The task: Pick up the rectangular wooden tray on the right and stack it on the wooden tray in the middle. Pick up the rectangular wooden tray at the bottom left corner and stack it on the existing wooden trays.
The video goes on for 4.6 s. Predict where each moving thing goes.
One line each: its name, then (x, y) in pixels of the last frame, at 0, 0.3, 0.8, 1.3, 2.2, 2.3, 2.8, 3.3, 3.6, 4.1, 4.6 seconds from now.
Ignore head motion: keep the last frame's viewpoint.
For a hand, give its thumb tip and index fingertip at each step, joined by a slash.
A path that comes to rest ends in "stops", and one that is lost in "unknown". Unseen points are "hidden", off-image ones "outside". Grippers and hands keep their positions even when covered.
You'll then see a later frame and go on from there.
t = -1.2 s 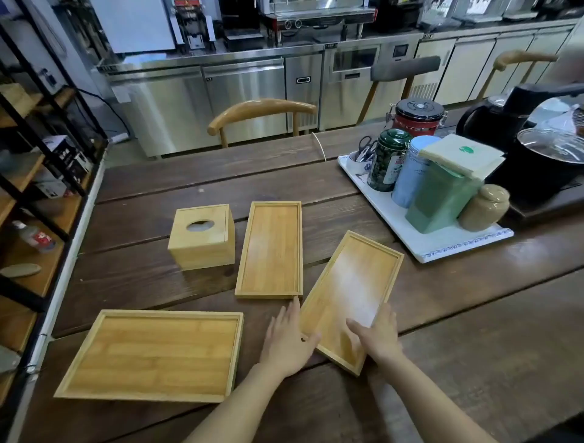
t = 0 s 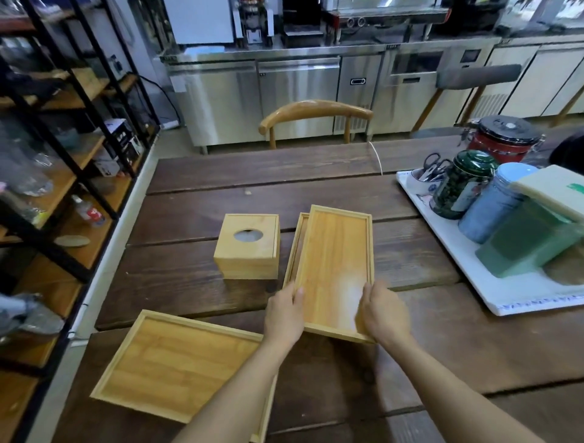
rectangular wooden tray: (336, 270) (321, 263) (322, 265) (322, 266) (322, 268) (322, 268) (322, 268) (322, 268) (322, 268) hidden hidden
rectangular wooden tray: (187, 373) (187, 373) (187, 373) (187, 373) (197, 381) (203, 382) (192, 319) (333, 242) (332, 261) (324, 262) (323, 262)
left hand: (300, 284)/(306, 294) (288, 279)/(294, 285) (290, 281)/(292, 278) (289, 286)/(289, 277) (181, 365)/(154, 386) (176, 364)/(152, 383) (171, 335)/(145, 318) (299, 254)/(301, 248) (300, 269)/(293, 261) (292, 269)/(292, 258) (293, 268)/(293, 257)
right hand: (370, 279)/(372, 294) (353, 271)/(356, 283) (349, 278)/(355, 289) (350, 278)/(354, 290) (212, 358)/(226, 320) (206, 353)/(223, 321) (222, 293)/(223, 299) (365, 241)/(359, 258) (361, 260)/(355, 274) (350, 256)/(345, 265) (346, 263)/(348, 255)

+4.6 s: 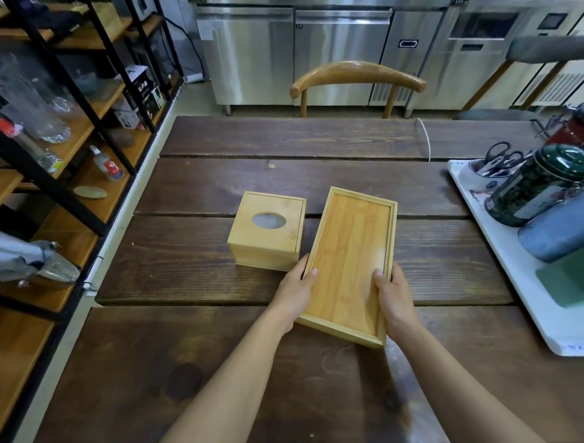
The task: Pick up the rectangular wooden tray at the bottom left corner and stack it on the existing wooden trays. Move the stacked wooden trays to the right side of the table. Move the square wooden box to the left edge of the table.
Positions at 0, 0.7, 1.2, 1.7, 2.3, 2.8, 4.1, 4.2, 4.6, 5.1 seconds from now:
rectangular wooden tray: hidden hidden (417, 247) (428, 239) (428, 232) (428, 232) (431, 261) (431, 261) hidden hidden
rectangular wooden tray: (349, 261) (374, 259) (467, 258) (483, 257) (483, 257) (483, 257) (459, 256) (459, 256) (459, 256) hidden
rectangular wooden tray: hidden hidden (415, 241) (424, 237) (424, 235) (424, 233) (424, 264) (424, 264) hidden hidden
square wooden tissue box: (267, 229) (267, 229) (267, 229) (267, 229) (267, 229) (267, 229) (266, 225) (260, 229) (194, 293) outside
left hand: (315, 264)/(315, 250) (341, 258)/(338, 236) (433, 264)/(411, 237) (450, 264)/(423, 237) (447, 263)/(422, 238) (449, 261)/(423, 235) (253, 219)/(253, 215) (246, 224)/(248, 217) (170, 279)/(166, 261) outside
right hand: (377, 266)/(379, 255) (400, 263)/(401, 251) (487, 257)/(485, 262) (508, 254)/(496, 251) (508, 256)/(496, 246) (507, 255)/(494, 247) (280, 216)/(294, 207) (271, 226)/(303, 207) (206, 296)/(233, 249) outside/(102, 408)

